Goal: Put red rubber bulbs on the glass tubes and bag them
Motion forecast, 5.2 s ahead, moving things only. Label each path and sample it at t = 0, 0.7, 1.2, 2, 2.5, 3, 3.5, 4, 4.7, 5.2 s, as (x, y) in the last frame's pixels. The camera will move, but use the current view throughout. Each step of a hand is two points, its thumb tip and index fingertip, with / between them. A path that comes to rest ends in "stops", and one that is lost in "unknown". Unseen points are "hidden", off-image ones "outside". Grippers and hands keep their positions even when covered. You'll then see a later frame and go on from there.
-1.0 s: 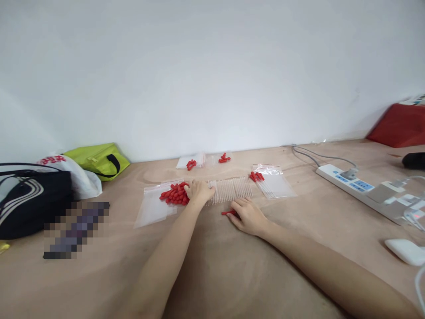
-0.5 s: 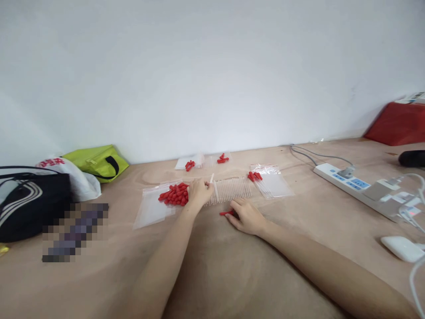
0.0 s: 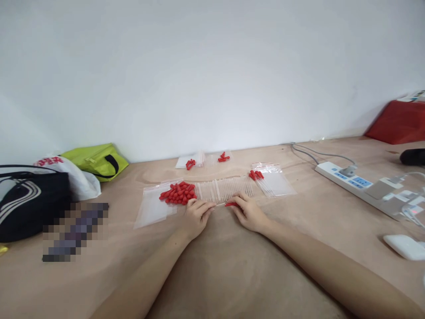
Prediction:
red rubber bulb: (230, 205) (231, 207) (231, 208) (234, 212) (234, 212) (232, 198) (258, 168) hidden hidden (261, 175)
clear glass tube: (218, 206) (220, 209) (221, 210) (223, 213) (222, 214) (221, 206) (265, 176) hidden hidden hidden
left hand: (212, 209)/(217, 207) (213, 211)/(219, 208) (213, 211)/(220, 211) (217, 214)/(221, 216) (219, 214)/(223, 216) (220, 211)/(223, 205) (215, 212)/(218, 210) (210, 205)/(204, 213) (191, 193)/(190, 194) (212, 213)/(216, 214)
right hand: (234, 207)/(226, 205) (230, 209)/(227, 209) (230, 212)/(226, 212) (228, 216)/(229, 216) (227, 216)/(228, 217) (226, 201)/(228, 191) (256, 170)/(256, 165) (250, 179)/(252, 183) (250, 187)/(250, 185) (241, 190)/(241, 193)

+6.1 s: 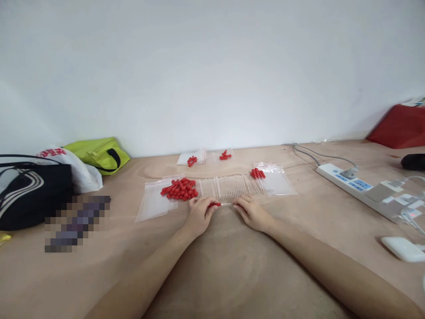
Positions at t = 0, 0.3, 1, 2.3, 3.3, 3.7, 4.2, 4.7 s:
red rubber bulb: (216, 204) (217, 205) (217, 211) (217, 211) (263, 170) (262, 174) hidden hidden
clear glass tube: (228, 204) (228, 205) (228, 210) (227, 209) (268, 179) (267, 182) hidden hidden
left hand: (217, 205)/(218, 206) (217, 206)/(220, 206) (220, 210)/(221, 212) (220, 212)/(222, 210) (214, 210)/(216, 210) (215, 211)/(216, 211) (207, 202)/(205, 204) (197, 192)/(194, 192)
right hand: (236, 208)/(230, 207) (235, 207)/(231, 208) (234, 209)/(230, 210) (231, 210)/(230, 210) (269, 179)/(268, 179) (264, 181)/(263, 180) (254, 181)/(254, 185) (254, 181)/(253, 181)

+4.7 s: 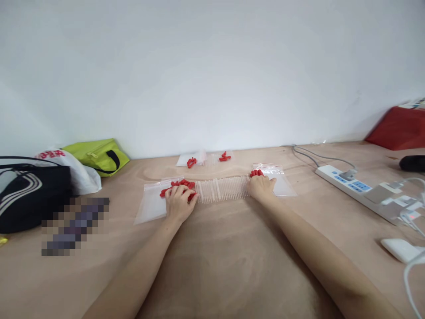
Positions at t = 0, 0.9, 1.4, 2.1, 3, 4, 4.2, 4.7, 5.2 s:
red rubber bulb: hidden (219, 207) (218, 205) (219, 211) (219, 215) (249, 175) stops
clear glass tube: hidden (231, 205) (230, 205) (229, 210) (229, 214) (254, 184) hidden hidden hidden
left hand: (197, 193)/(194, 193) (219, 208)/(222, 208) (217, 207)/(222, 203) (220, 211)/(224, 212) (224, 216)/(226, 217) (214, 212)/(215, 214) (214, 213)/(215, 215) (217, 211)/(215, 212) (185, 190)/(180, 191)
right hand: (254, 183)/(253, 182) (237, 207)/(235, 209) (237, 207)/(235, 209) (236, 210)/(233, 213) (234, 213)/(232, 217) (253, 181)/(252, 182) (252, 181)/(251, 183) (248, 182)/(247, 181) (239, 194)/(242, 197)

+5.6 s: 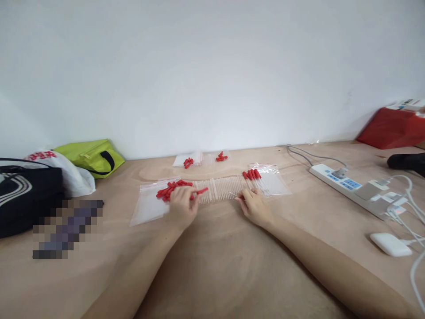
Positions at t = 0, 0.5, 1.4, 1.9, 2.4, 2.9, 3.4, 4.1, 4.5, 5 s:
red rubber bulb: (202, 191) (218, 210) (217, 207) (217, 212) (217, 216) (213, 213) (227, 182) (246, 175) stops
clear glass tube: (234, 198) (227, 205) (226, 206) (225, 211) (225, 214) (225, 213) (237, 189) hidden hidden hidden
left hand: (199, 196)/(198, 195) (218, 212)/(220, 206) (217, 209)/(220, 209) (220, 213)/(219, 215) (222, 216)/(221, 218) (218, 216)/(216, 214) (212, 210)/(210, 196) (212, 211)/(213, 210) (208, 205)/(208, 205) unknown
right hand: (238, 199)/(239, 201) (232, 207)/(227, 206) (233, 207)/(225, 207) (233, 209)/(226, 211) (230, 213)/(226, 217) (227, 213)/(225, 212) (241, 193)/(240, 194) (250, 182)/(251, 183) (245, 182)/(246, 183) (248, 184)/(250, 187)

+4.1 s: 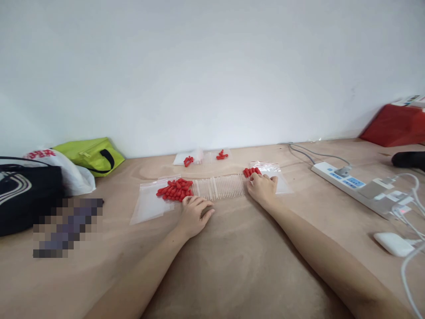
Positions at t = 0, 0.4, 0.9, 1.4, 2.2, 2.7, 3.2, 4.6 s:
red rubber bulb: hidden hidden hidden hidden (216, 207) (216, 208) (217, 211) (216, 216)
clear glass tube: hidden hidden hidden (236, 190) (227, 205) (227, 207) (227, 210) (226, 214)
right hand: (251, 181)/(252, 181) (246, 181)/(246, 181) (249, 182)/(250, 185) (242, 194)/(243, 197) (234, 207)/(228, 205) (233, 209)/(227, 208) (230, 209)/(226, 211) (227, 215)/(227, 218)

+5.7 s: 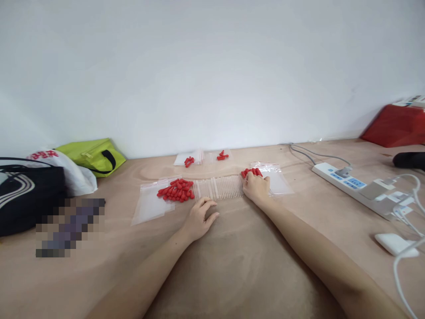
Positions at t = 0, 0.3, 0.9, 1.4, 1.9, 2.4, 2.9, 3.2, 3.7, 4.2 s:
red rubber bulb: hidden hidden hidden (177, 181) (200, 189) (213, 204) (213, 204) (215, 209) (214, 212) (214, 214)
clear glass tube: hidden hidden hidden (236, 187) (229, 195) (227, 200) (225, 204) (225, 207) (225, 209) (226, 212)
left hand: (216, 213)/(218, 207) (216, 213)/(218, 207) (191, 191)/(189, 190) (182, 181)/(174, 186) (200, 190)/(201, 189) (213, 206)/(216, 205) (214, 206)/(217, 206) (218, 210)/(218, 212) (219, 211)/(218, 214) (220, 215)/(219, 215)
right hand: (248, 181)/(248, 180) (246, 180)/(246, 182) (246, 181)/(244, 183) (241, 193)/(243, 194) (244, 201)/(232, 195) (234, 201)/(232, 203) (232, 205)/(229, 205) (231, 205)/(227, 207) (231, 208)/(229, 210) (227, 211)/(228, 214)

